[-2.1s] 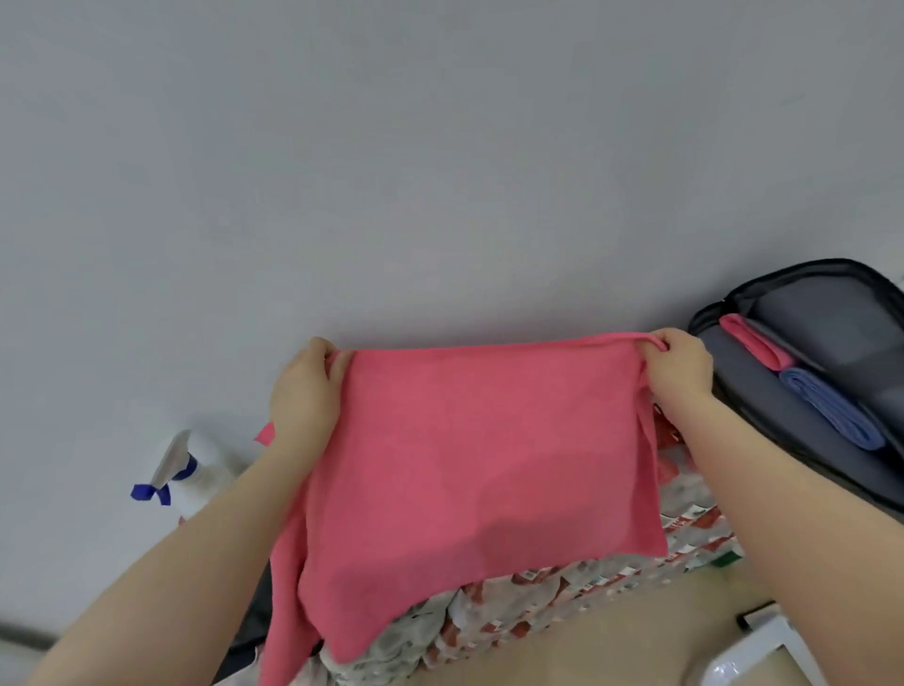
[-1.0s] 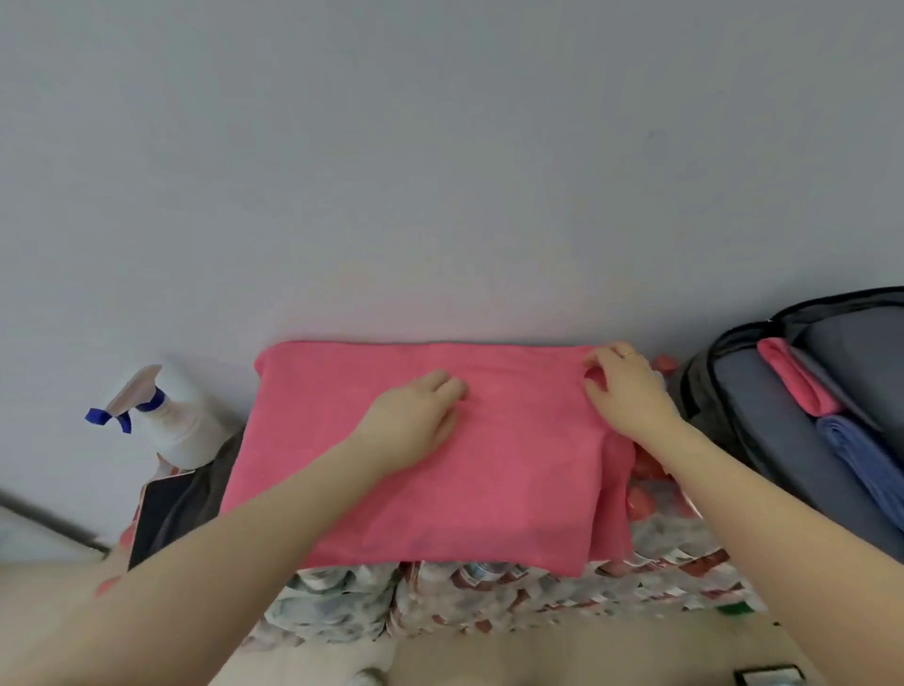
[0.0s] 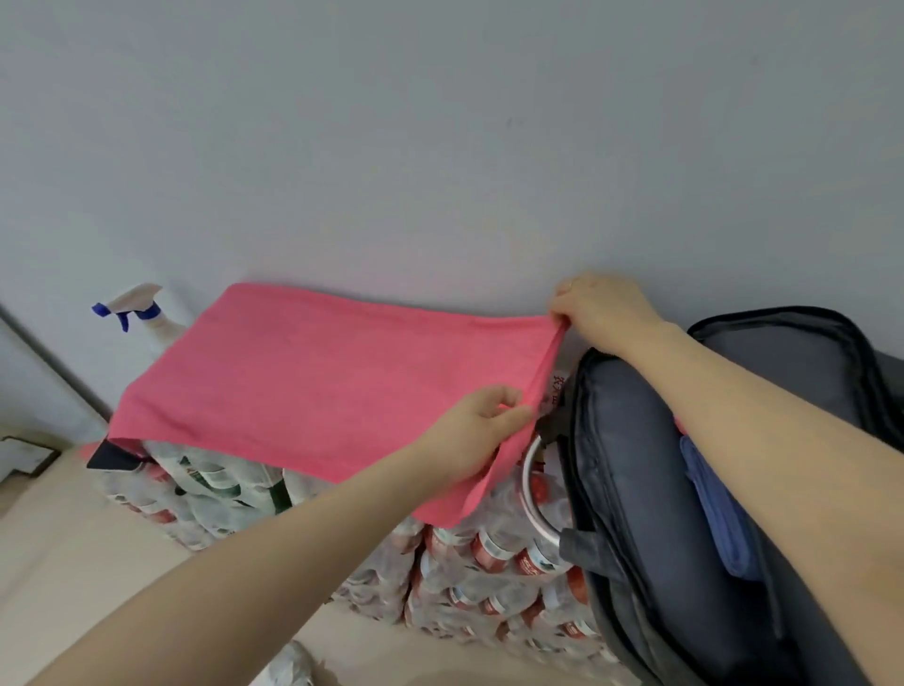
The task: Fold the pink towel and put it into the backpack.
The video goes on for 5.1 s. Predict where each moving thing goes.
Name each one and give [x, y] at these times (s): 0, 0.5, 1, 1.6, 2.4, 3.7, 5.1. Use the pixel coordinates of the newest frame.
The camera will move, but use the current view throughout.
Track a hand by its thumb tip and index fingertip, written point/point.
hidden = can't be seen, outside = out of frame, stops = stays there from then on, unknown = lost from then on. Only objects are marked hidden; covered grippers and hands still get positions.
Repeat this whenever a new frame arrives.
pink towel: [346, 389] [356, 420] [295, 415] [220, 382] [195, 347] [316, 397] [344, 419]
left hand: [531, 407]/[530, 422] [390, 397]/[408, 393] [127, 376]/[150, 375] [131, 341]/[120, 347] [48, 270]/[35, 273] [377, 430]/[360, 443] [337, 324]/[317, 326]
right hand: [571, 313]/[557, 318] [410, 330]/[390, 332] [188, 315]/[176, 325] [170, 283]/[162, 289] [215, 217]/[209, 222] [461, 332]/[457, 326] [449, 360]/[443, 359]

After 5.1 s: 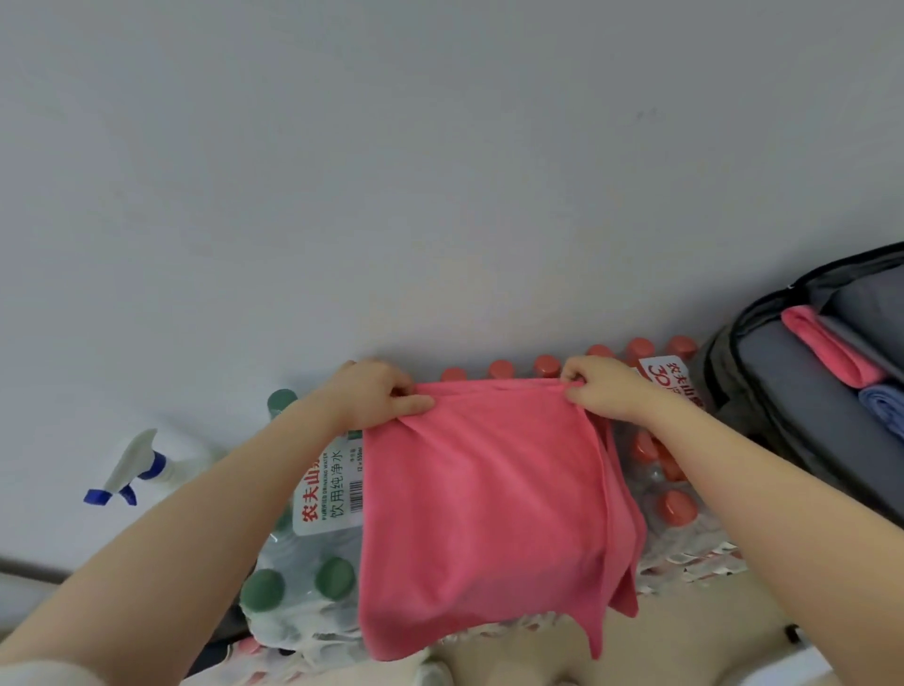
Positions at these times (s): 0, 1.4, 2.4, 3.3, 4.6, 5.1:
pink towel: [492, 502] outside outside outside [457, 534] [441, 508]
left hand: [429, 397]/[401, 407] outside outside outside [304, 414]/[291, 426] [358, 413]/[365, 384]
right hand: [566, 390]/[562, 392] outside outside outside [566, 373]/[563, 368] [498, 358]/[506, 331]

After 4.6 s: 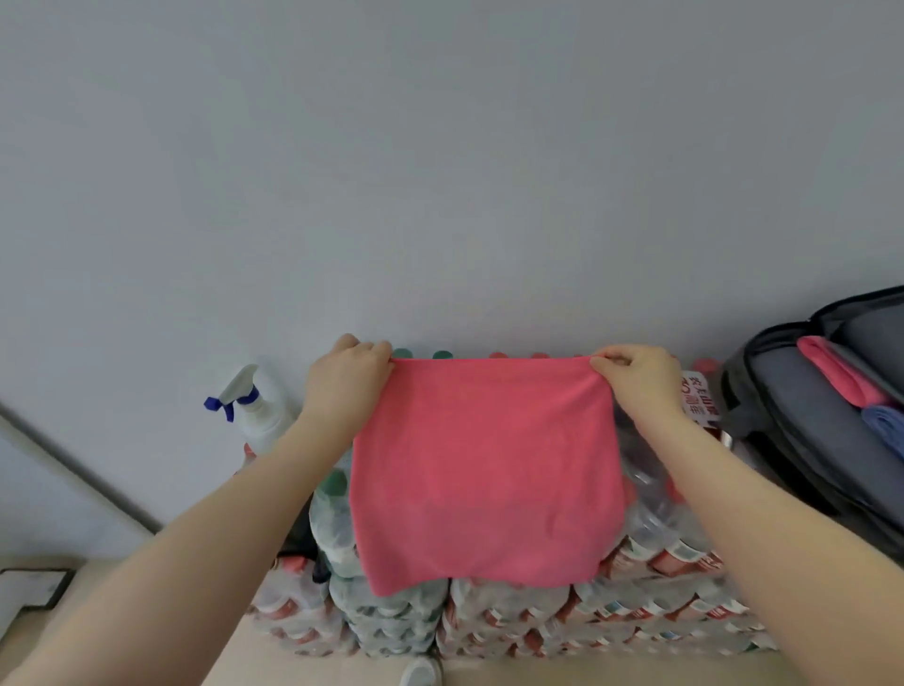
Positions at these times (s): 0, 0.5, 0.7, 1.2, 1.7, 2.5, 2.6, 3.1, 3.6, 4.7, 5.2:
pink towel: [487, 470] [476, 454] [468, 457] [484, 452] [482, 455] [476, 470] [476, 469] [470, 477] [469, 474] [464, 465] [463, 460]
left hand: [385, 351]/[372, 361] [421, 366]/[427, 349] [444, 392]/[436, 352] [410, 427]/[392, 404] [380, 523]/[367, 522] [338, 533]/[358, 543] [338, 537]/[356, 549] [342, 519]/[357, 536] [356, 528]/[363, 537] [554, 534]/[556, 504] [538, 514]/[548, 513]
right hand: [594, 355]/[592, 355] [539, 341]/[548, 324] [469, 392]/[478, 359] [599, 420]/[602, 405] [602, 525]/[594, 523] [580, 551]/[575, 548] [580, 548]/[575, 541] [545, 542]/[538, 532] [555, 546]/[535, 495] [568, 535]/[578, 552] [593, 525]/[594, 519]

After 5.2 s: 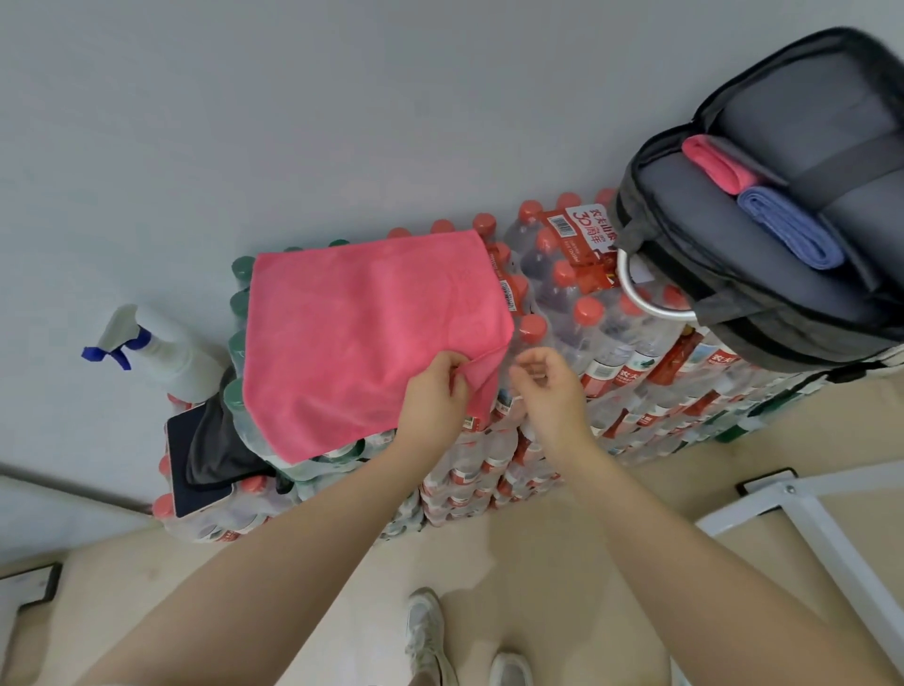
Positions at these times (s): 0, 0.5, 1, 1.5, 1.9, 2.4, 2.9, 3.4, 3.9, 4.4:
pink towel: [374, 339] [370, 340] [383, 343] [389, 349] [386, 347] [393, 352] [400, 374] [411, 392] [406, 343] [398, 325]
left hand: [459, 370]/[469, 367] [416, 360]/[431, 353] [476, 389]/[478, 375] [434, 430]/[443, 446] [367, 413]/[387, 421] [310, 447]/[312, 458] [280, 478]/[289, 480] [270, 527]/[277, 459] [273, 320]/[279, 328] [280, 270]/[271, 294]
right hand: [510, 365]/[510, 360] [504, 374]/[508, 362] [513, 359]/[495, 368] [502, 411]/[497, 410] [514, 391]/[523, 364] [531, 404]/[527, 384] [553, 427]/[524, 425] [566, 417]/[566, 406] [528, 282]/[526, 291] [477, 251]/[476, 259]

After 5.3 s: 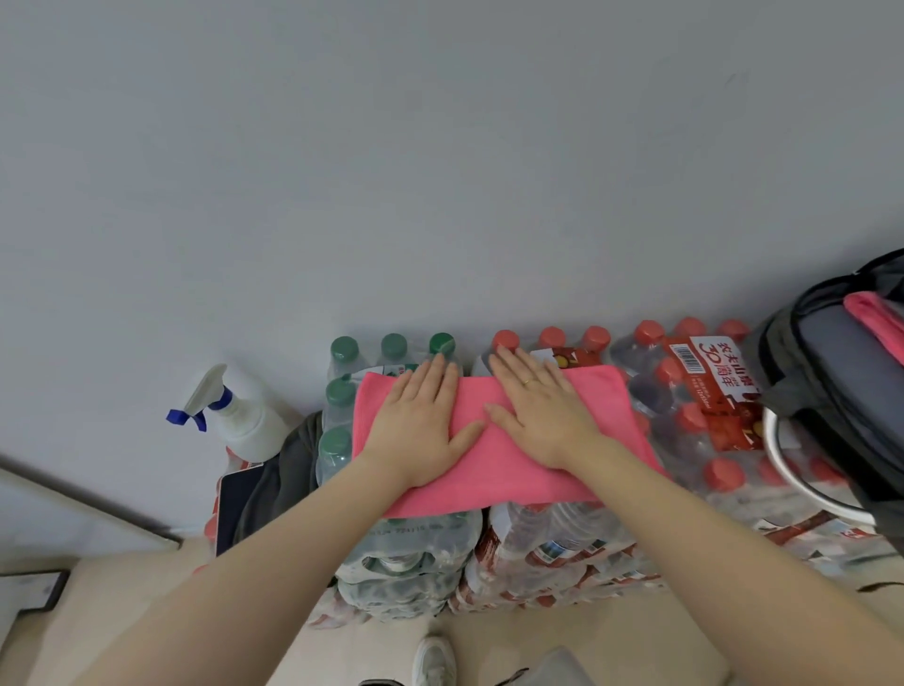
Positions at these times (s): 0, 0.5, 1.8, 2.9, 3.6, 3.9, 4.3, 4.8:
pink towel: [494, 441] [509, 438] [552, 421] [569, 410] [598, 418] [602, 415] [609, 420] [860, 407]
left hand: [480, 417]/[454, 354] [546, 446]/[497, 358] [503, 401]/[478, 365] [564, 383]/[559, 369] [606, 457]/[618, 365] [601, 451]/[609, 370] [586, 509]/[622, 399] [889, 385]/[858, 307]
right hand: [485, 398]/[492, 349] [602, 403]/[630, 385] [596, 418]/[581, 380] [567, 389]/[571, 360] [628, 426]/[623, 370] [638, 480]/[631, 408] [643, 483]/[627, 425] outside

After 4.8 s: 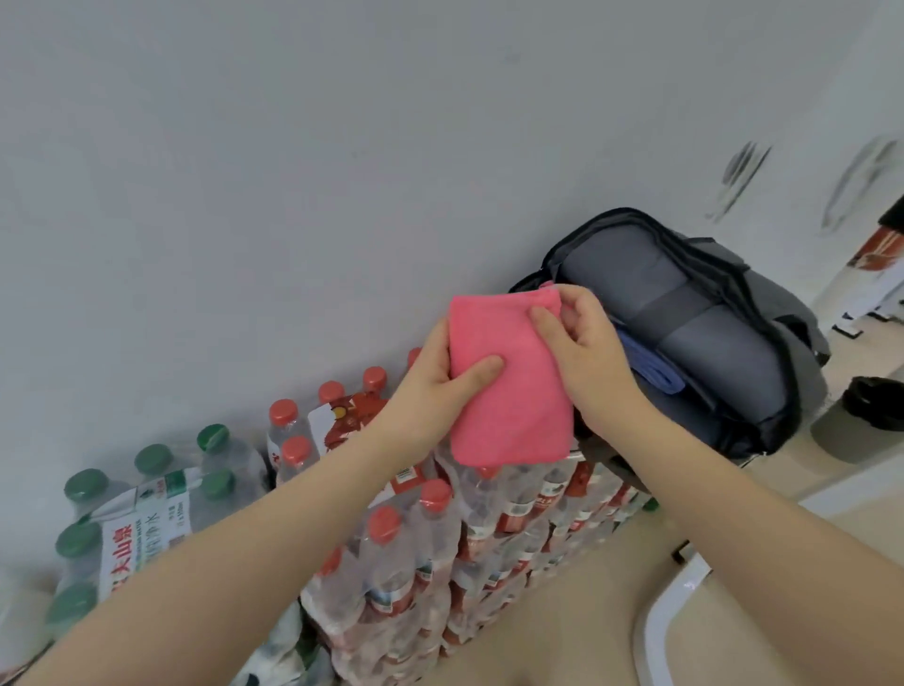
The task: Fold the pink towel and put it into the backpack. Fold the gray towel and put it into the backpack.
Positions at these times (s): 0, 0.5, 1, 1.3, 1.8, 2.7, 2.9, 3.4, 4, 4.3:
pink towel: [510, 379] [559, 340] [586, 329] [579, 317] [573, 313] hidden hidden hidden hidden hidden
gray backpack: [678, 339] [692, 354] [690, 350] [685, 346] [687, 342] hidden hidden hidden hidden hidden
left hand: [509, 359]/[484, 306] [542, 308]/[542, 280] [633, 379]/[621, 321] [611, 364]/[613, 309] [589, 351]/[564, 323] unknown
right hand: [531, 304]/[537, 293] [612, 324]/[619, 270] [652, 277]/[638, 243] [653, 283]/[637, 241] [602, 326]/[614, 292] unknown

